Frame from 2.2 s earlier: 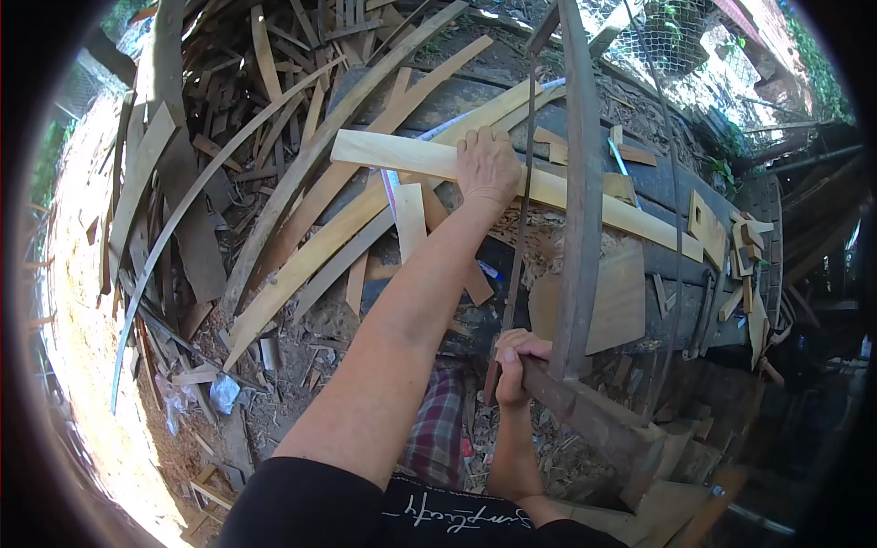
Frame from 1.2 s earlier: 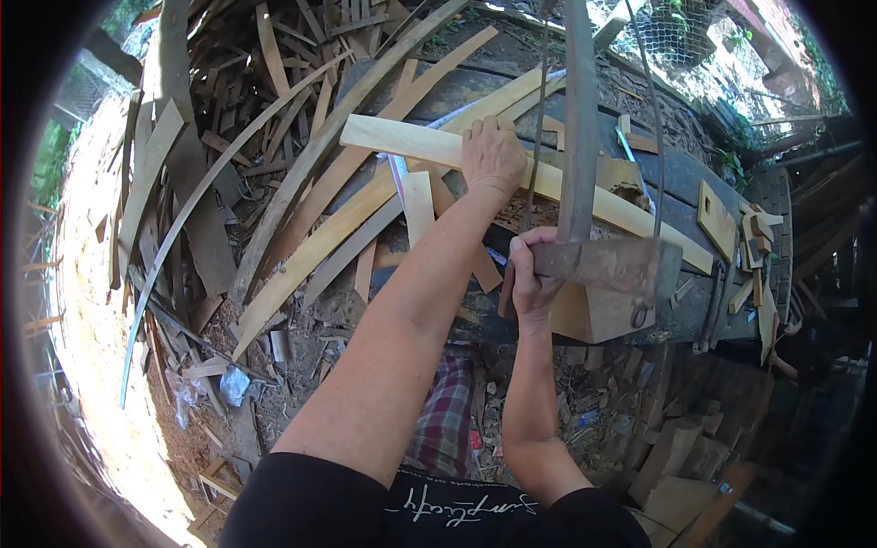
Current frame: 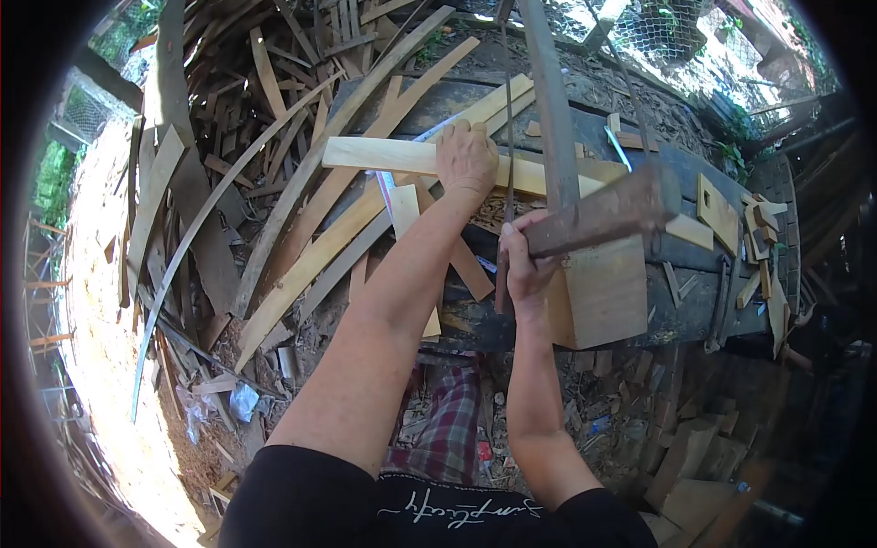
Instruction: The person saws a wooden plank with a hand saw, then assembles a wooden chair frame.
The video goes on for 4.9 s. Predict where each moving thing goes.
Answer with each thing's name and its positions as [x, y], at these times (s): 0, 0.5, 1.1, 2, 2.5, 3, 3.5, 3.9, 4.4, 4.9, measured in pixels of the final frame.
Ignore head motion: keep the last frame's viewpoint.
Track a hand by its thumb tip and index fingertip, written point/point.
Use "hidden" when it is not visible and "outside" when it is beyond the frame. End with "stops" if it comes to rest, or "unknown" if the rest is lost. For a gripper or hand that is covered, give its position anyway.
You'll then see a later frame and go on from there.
wooden frame saw: [556, 130] [605, 206] [562, 191] [569, 198] [556, 203] [582, 185] [542, 189] [555, 193] [560, 183] [533, 165]
long pale wooden plank: [529, 175] [531, 176] [520, 164] [517, 176] [514, 180] [518, 176] [499, 181] [502, 180] [497, 168] [489, 178]
left hand: [488, 137]/[481, 138] [491, 136]/[484, 138] [488, 136]/[480, 138] [458, 147]/[434, 167] [451, 147]/[425, 172] [436, 156]/[411, 170] [423, 169]/[401, 172] [427, 215]/[409, 174] [386, 186]/[393, 162] [369, 204]/[386, 177]
right hand: [507, 227]/[515, 231] [527, 343]/[545, 337] [514, 311]/[524, 311] [523, 343]/[533, 342] [515, 345]/[524, 342] [538, 332]/[547, 333] [517, 343]/[524, 343] [528, 354]/[534, 354] [519, 347]/[528, 347] [515, 337]/[517, 345]

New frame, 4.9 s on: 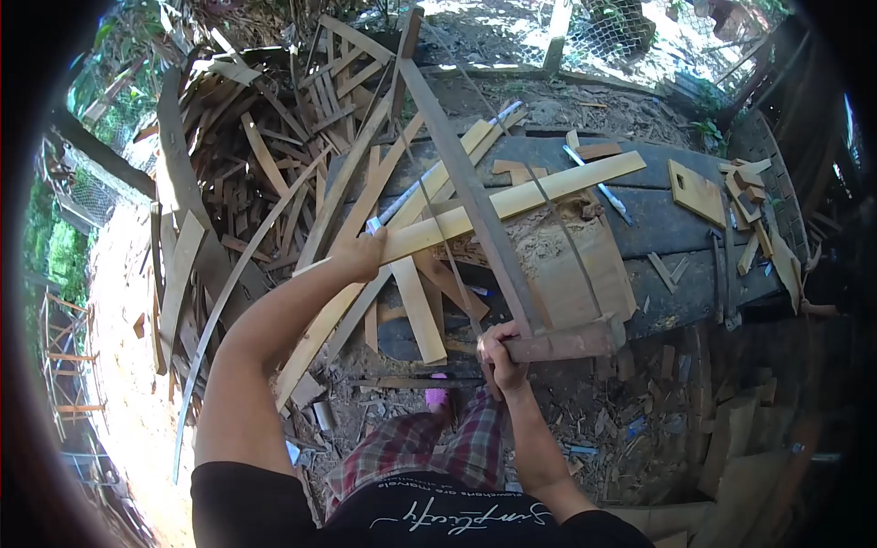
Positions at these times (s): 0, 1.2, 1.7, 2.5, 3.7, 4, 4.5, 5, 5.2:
wooden frame saw: [476, 203] [494, 207] [489, 186] [488, 196] [719, 150] [720, 164] [684, 196] [713, 198] [713, 198]
long pale wooden plank: [462, 219] [501, 211] [516, 206] [581, 207] stops
short pale wooden slat: hidden hidden hidden [394, 223] [473, 251] [557, 234] [577, 253] [565, 395] [557, 429]
left hand: [367, 258]/[377, 235] [404, 245]/[419, 216] [408, 240]/[421, 226] [434, 206]/[447, 226] [494, 238]/[492, 223] [575, 223]/[554, 218] [598, 266]/[587, 253] [596, 378]/[589, 368] [576, 419]/[565, 412]
right hand: [491, 338]/[494, 344] [502, 336]/[507, 339] [499, 334]/[502, 336] [515, 343]/[520, 345] [750, 258]/[742, 261] [738, 224]/[736, 228] [705, 263]/[702, 267] [610, 319]/[598, 309] [589, 370]/[582, 368]

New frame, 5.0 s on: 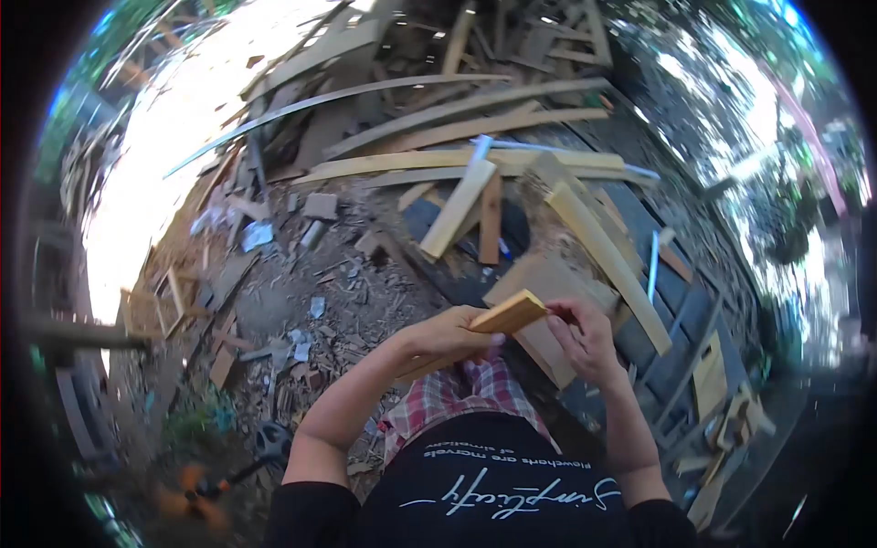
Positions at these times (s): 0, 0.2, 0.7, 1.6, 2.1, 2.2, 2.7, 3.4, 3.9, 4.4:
long pale wooden plank: [612, 263] [612, 263] [612, 263] [612, 263] [563, 272] [553, 281] [570, 306] [582, 316] stops
short pale wooden slat: [477, 332] [447, 357] [448, 407] [430, 399] [422, 365] [437, 363] [474, 345] [466, 300] [494, 273] [488, 290]
left hand: [506, 339]/[508, 338] [464, 361]/[464, 354] [466, 411]/[460, 396] [444, 406]/[433, 393] [429, 339]/[424, 324] [443, 331]/[440, 314] [491, 303]/[491, 295] [487, 280]/[481, 274] [502, 271]/[488, 263] [519, 275]/[506, 275]
right hand: [554, 319]/[553, 304] [508, 337]/[505, 329] [492, 368]/[489, 368] [570, 244]/[573, 220] [556, 304]/[560, 260] [553, 320]/[558, 272] [560, 338]/[566, 291] [562, 338]/[575, 290] [557, 332]/[573, 283] [563, 333]/[583, 288]

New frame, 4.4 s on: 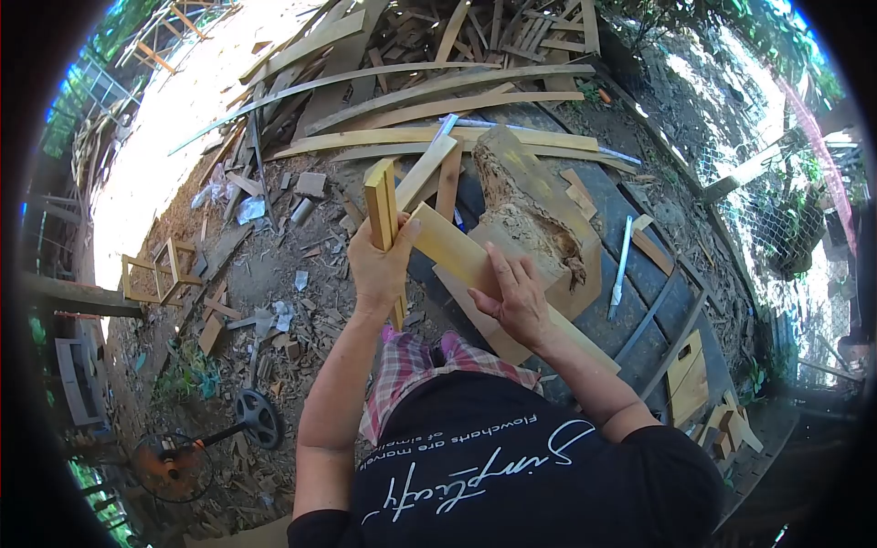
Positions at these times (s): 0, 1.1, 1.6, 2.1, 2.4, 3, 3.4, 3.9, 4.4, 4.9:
long pale wooden plank: [514, 288] [552, 251] [556, 238] stops
short pale wooden slat: [386, 236] [389, 276] [401, 285] [342, 273] [312, 253] [339, 194] [345, 200] [301, 229] [265, 306] [276, 274]
short pale wooden slat: [425, 170] [425, 170] [425, 170] [425, 170] [425, 170] [358, 213] [354, 211] [310, 236] [273, 310] [285, 280]
left hand: [416, 222]/[408, 224] [328, 226]/[377, 218] [340, 245]/[349, 238] [321, 257]/[335, 255] [310, 238]/[314, 236] [348, 189]/[357, 194] [362, 194]/[363, 196] [317, 228]/[316, 225] [278, 301]/[277, 299] [291, 268]/[291, 265]
right hand: [477, 293]/[493, 242] [512, 219]/[539, 193] [444, 306]/[438, 306] [371, 274]/[373, 287] [392, 185]/[419, 177] [347, 211]/[369, 186] [436, 208]/[441, 210] [403, 192]/[406, 191] [422, 227]/[429, 221] [413, 210]/[415, 209]

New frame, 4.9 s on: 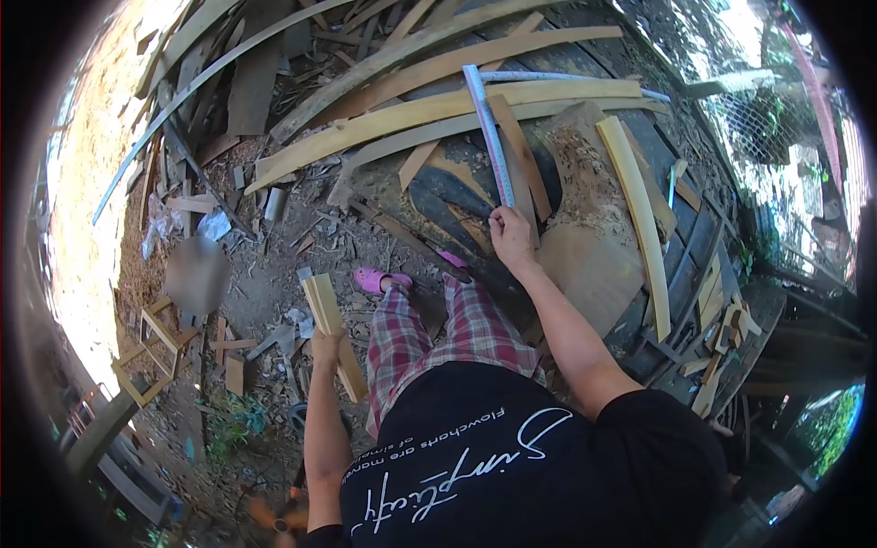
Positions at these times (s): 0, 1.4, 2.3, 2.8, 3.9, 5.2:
short pale wooden slat: [330, 338] [231, 383] [185, 402] [157, 354] [185, 363] [174, 358]
short pale wooden slat: [340, 336] [220, 381] [177, 400] [151, 346] [143, 327] [142, 331]
left hand: [345, 324]/[340, 318] [215, 397]/[217, 395] [160, 403]/[167, 396] [146, 360]/[147, 350] [169, 370]/[171, 372] [163, 357]/[169, 375]
right hand: [494, 220]/[496, 218] [189, 307]/[191, 302] [108, 337]/[111, 334] [145, 351]/[148, 348] [138, 332]/[138, 332] [146, 330]/[139, 325]

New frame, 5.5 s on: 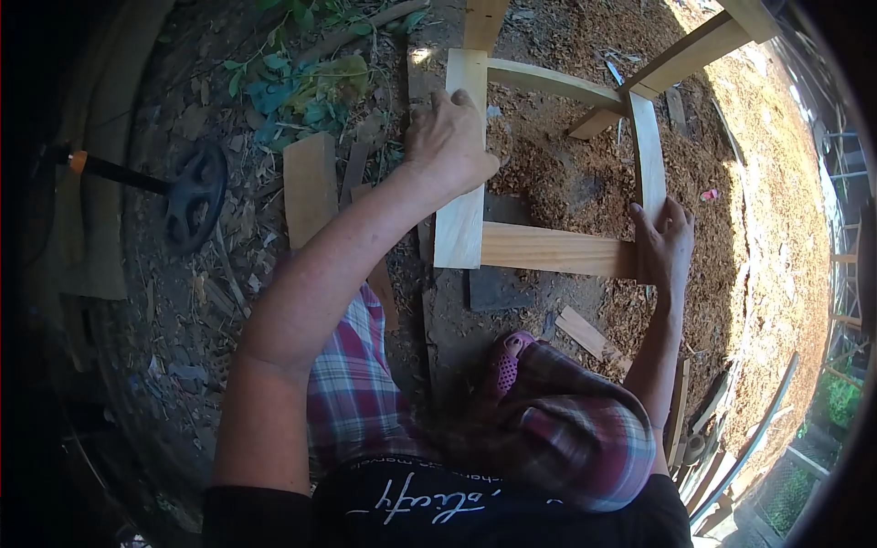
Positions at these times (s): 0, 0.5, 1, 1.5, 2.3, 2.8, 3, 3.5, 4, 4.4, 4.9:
short pale wooden slat: [463, 160] [460, 161] [457, 161] [469, 157] [474, 143] stops
short pale wooden slat: [650, 181] [651, 186] [650, 187] [655, 193] [639, 204] [647, 210] [652, 199] [784, 245] [676, 238] [671, 197] [673, 205]
left hand: [480, 157]/[453, 99] [480, 157]/[454, 91] [480, 162]/[462, 92] [544, 148]/[524, 87] [655, 160]/[643, 158] [662, 164]/[653, 162] [671, 165]/[663, 152] [780, 261]/[787, 222] [671, 279]/[702, 264] [652, 205]/[681, 217] [651, 198]/[678, 216]
right hand: [634, 208]/[668, 200] [637, 207]/[670, 200] [635, 208]/[667, 198] [696, 214]/[678, 209] [670, 215]/[662, 193] [678, 231]/[666, 206] [685, 249]/[677, 224] [755, 292]/[758, 257] [703, 321]/[698, 311] [681, 280]/[688, 267] [663, 291]/[685, 269]

